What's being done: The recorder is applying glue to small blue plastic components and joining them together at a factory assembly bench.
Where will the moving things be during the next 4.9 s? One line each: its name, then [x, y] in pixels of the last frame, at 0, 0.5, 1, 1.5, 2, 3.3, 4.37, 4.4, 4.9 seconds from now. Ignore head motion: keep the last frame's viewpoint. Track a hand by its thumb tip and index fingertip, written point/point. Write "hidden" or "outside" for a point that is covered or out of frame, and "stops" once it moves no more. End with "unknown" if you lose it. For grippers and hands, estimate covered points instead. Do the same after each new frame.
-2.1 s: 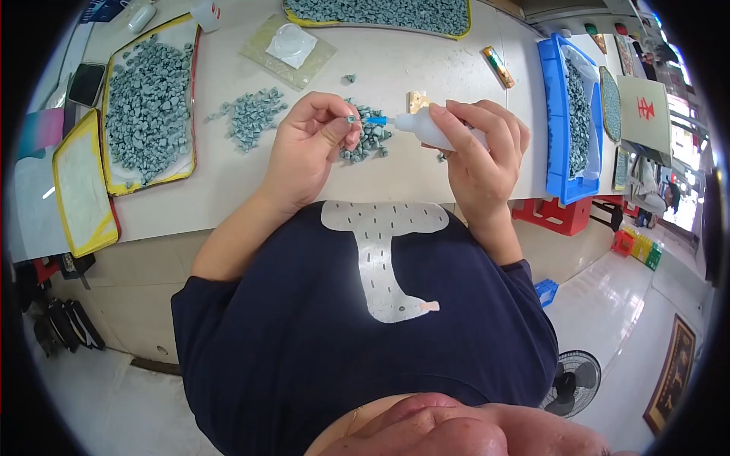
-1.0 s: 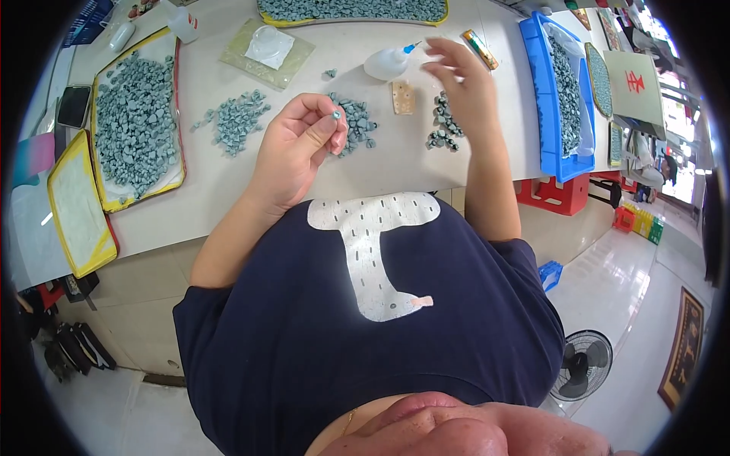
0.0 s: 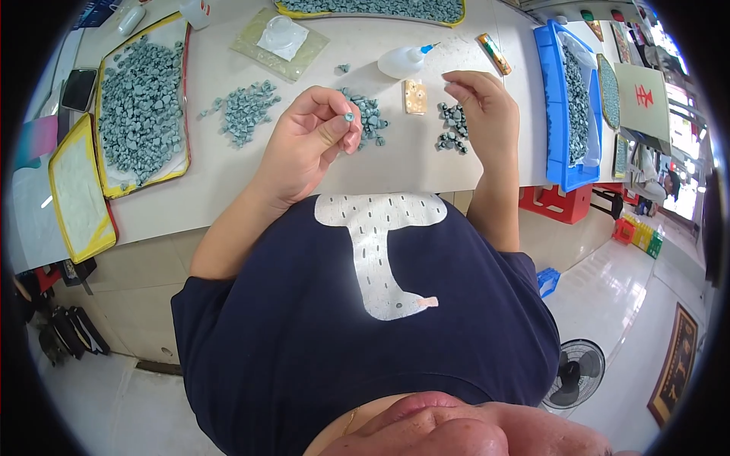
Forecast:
small blue plastic piece: [349, 117] [357, 117] [363, 116] [363, 118] [366, 121] [371, 121] [381, 109] stops
small blue plastic cap: [446, 83] [369, 107] [371, 111] [372, 117] [375, 121] [376, 122] [386, 108] [387, 108] [393, 108]
left hand: [344, 120]/[345, 113] [346, 120]/[356, 110] [349, 124]/[355, 107] [349, 127]/[352, 110] [351, 132]/[356, 118] [355, 130]/[359, 119] [366, 125]/[373, 111] [364, 121]/[369, 106] [367, 119]/[372, 104]
right hand: [452, 90]/[453, 77] [380, 116]/[375, 101] [381, 120]/[387, 112] [378, 122]/[387, 119] [376, 126]/[388, 125] [381, 125]/[390, 126] [388, 120]/[399, 112] [388, 119]/[399, 110] [398, 119]/[408, 113]

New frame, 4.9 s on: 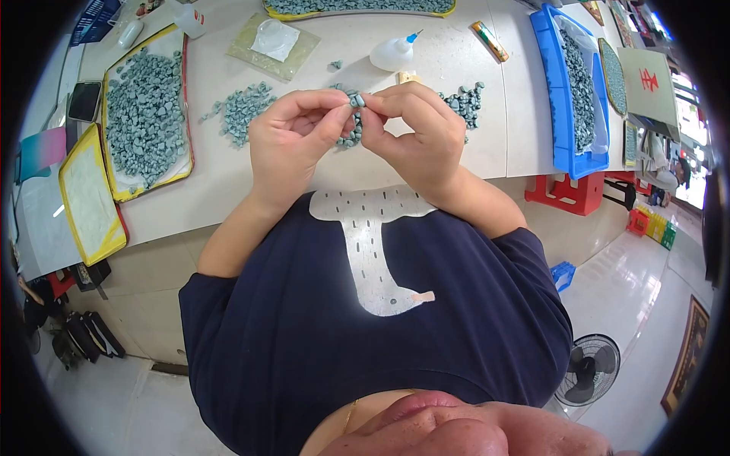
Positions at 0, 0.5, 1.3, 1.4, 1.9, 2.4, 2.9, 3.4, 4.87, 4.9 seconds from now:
white glue bottle with blue nozzle: [392, 54] [392, 54] [392, 54] [392, 54] [393, 56] [421, 68] [416, 89] [408, 93] [385, 60] [385, 60]
small blue plastic piece: hidden hidden hidden hidden hidden [338, 108] [328, 100] [324, 101] [343, 112] [343, 113]
left hand: [337, 113]/[341, 98] [340, 111]/[343, 98] [342, 108]/[344, 100] [342, 107]/[342, 101] [279, 99]/[280, 91] [326, 110]/[331, 107] [315, 94]/[334, 98] [311, 97]/[329, 101] [330, 113]/[340, 106] [330, 114]/[340, 107]
right hand: [367, 110]/[373, 103] [368, 111]/[374, 108] [366, 116]/[368, 104] [372, 109]/[375, 99] [388, 66]/[408, 51] [398, 81]/[404, 63] [404, 107]/[409, 70] [404, 106]/[398, 76] [471, 85]/[481, 85] [468, 84]/[479, 85]

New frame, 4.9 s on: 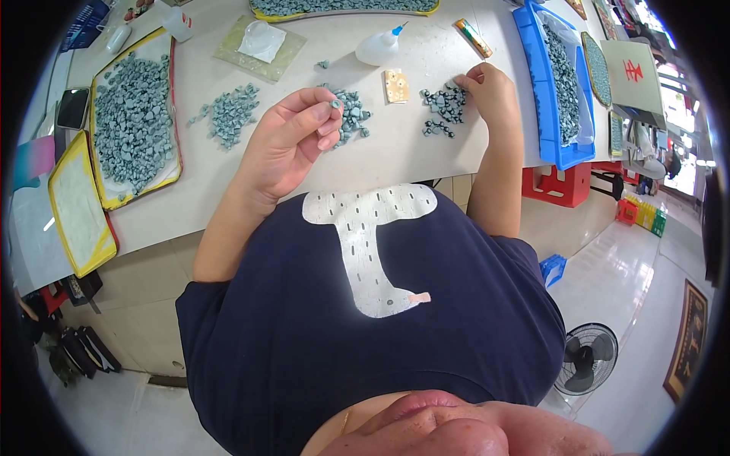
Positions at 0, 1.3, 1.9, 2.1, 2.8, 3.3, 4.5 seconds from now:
white glue bottle with blue nozzle: [379, 48] [379, 48] [379, 48] [379, 48] [379, 48] [379, 48] [410, 69]
small blue plastic cap: hidden [356, 92] [343, 95] [342, 97] [345, 97] hidden hidden
left hand: [321, 105]/[331, 98] [322, 92]/[343, 99] [318, 96]/[333, 94] [317, 98]/[329, 95] [333, 113]/[326, 98] [329, 118]/[327, 107] [313, 97]/[329, 93]
right hand: [462, 76]/[472, 77] [366, 101]/[370, 91] [348, 105]/[356, 101] [344, 106]/[354, 104] [352, 103]/[354, 95] [371, 110]/[369, 96] [392, 86]/[400, 51]

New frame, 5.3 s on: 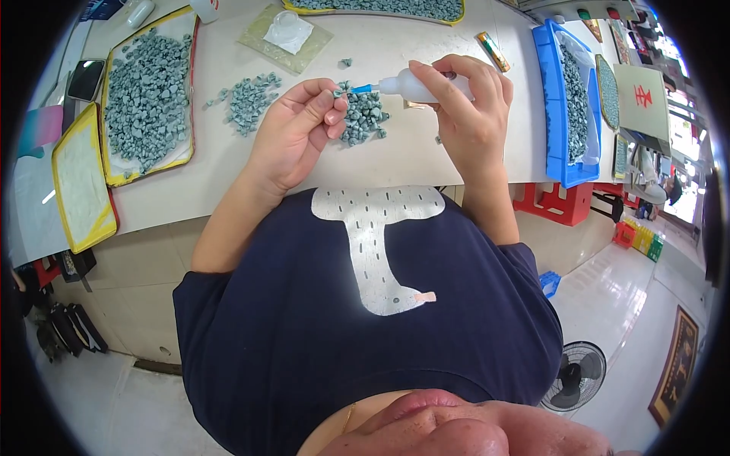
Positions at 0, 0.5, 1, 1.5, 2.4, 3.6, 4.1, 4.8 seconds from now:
white glue bottle with blue nozzle: [424, 85] [444, 67] [434, 49] [425, 46] stops
small blue plastic piece: [338, 93] [336, 92] [342, 92] [349, 101] stops
small blue plastic cap: hidden hidden hidden hidden [373, 97] [360, 99] [351, 104] [357, 100]
left hand: [324, 93]/[335, 87] [324, 91]/[334, 86] [330, 94]/[340, 88] [340, 100]/[349, 96] [342, 103]/[354, 100] [336, 109]/[343, 95] [334, 112]/[339, 99] [342, 113]/[344, 103]
right hand: [429, 90]/[417, 66] [436, 77]/[444, 48] [422, 58]/[434, 39] [469, 83]/[471, 78] [383, 108]/[374, 90] [368, 106]/[371, 98] [360, 110]/[360, 102] [364, 107]/[368, 98]

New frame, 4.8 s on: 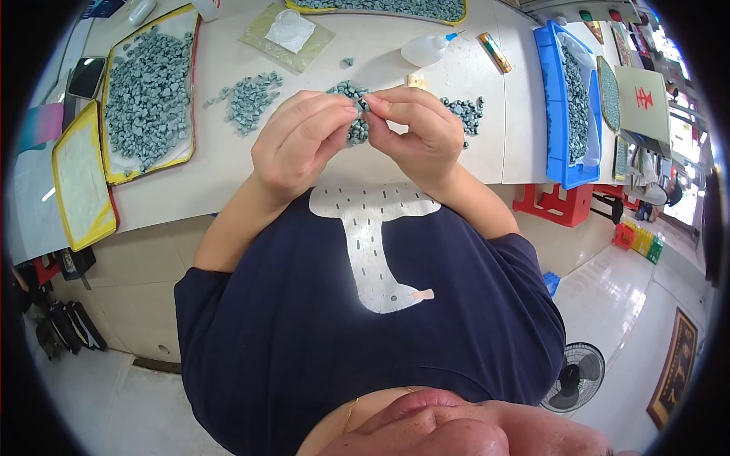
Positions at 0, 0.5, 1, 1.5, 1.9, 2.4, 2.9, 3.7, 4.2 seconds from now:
white glue bottle with blue nozzle: [424, 50] [424, 50] [424, 50] [424, 50] [424, 50] [424, 50] [424, 50] [424, 50] [447, 50]
left hand: [348, 116]/[350, 106] [348, 116]/[347, 101] [350, 115]/[350, 104] [348, 112]/[350, 98] [347, 108]/[348, 97] [351, 107]/[353, 97] [352, 107]/[352, 101] [293, 95]/[294, 84] [272, 110]/[275, 96]
right hand: [369, 110]/[373, 101] [378, 108]/[383, 99] [376, 111]/[381, 103] [367, 112]/[375, 103] [365, 108]/[372, 99] [368, 108]/[378, 102] [371, 106]/[381, 101] [440, 55]/[452, 32] [443, 50]/[448, 35]

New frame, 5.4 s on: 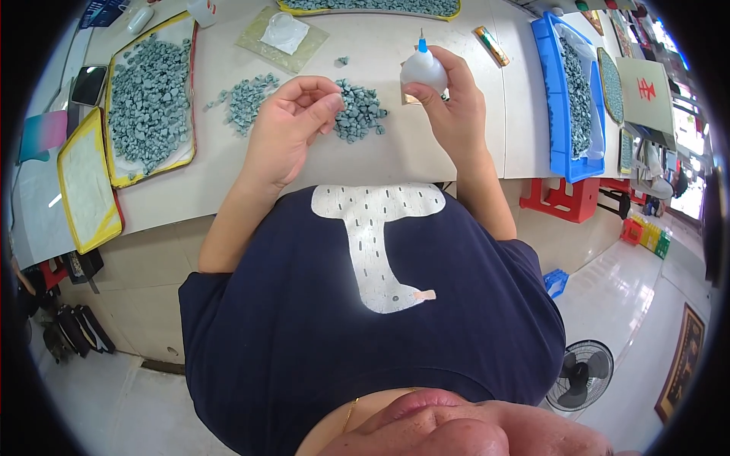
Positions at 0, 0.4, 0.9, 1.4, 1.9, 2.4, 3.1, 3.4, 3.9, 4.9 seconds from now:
white glue bottle with blue nozzle: [423, 72] [421, 84] [419, 85] [411, 85] [434, 44] [409, 45] stops
small blue plastic cap: hidden hidden hidden hidden hidden hidden [404, 82] [356, 94] [353, 94] [349, 92]
right hand: [403, 85]/[421, 50] [410, 94]/[419, 59] [422, 91]/[417, 68] [417, 90]/[408, 69] [423, 55]/[439, 33] [439, 70]/[447, 54] [407, 91]/[409, 78] [367, 104]/[364, 87] [364, 105]/[359, 90] [357, 107]/[359, 95]

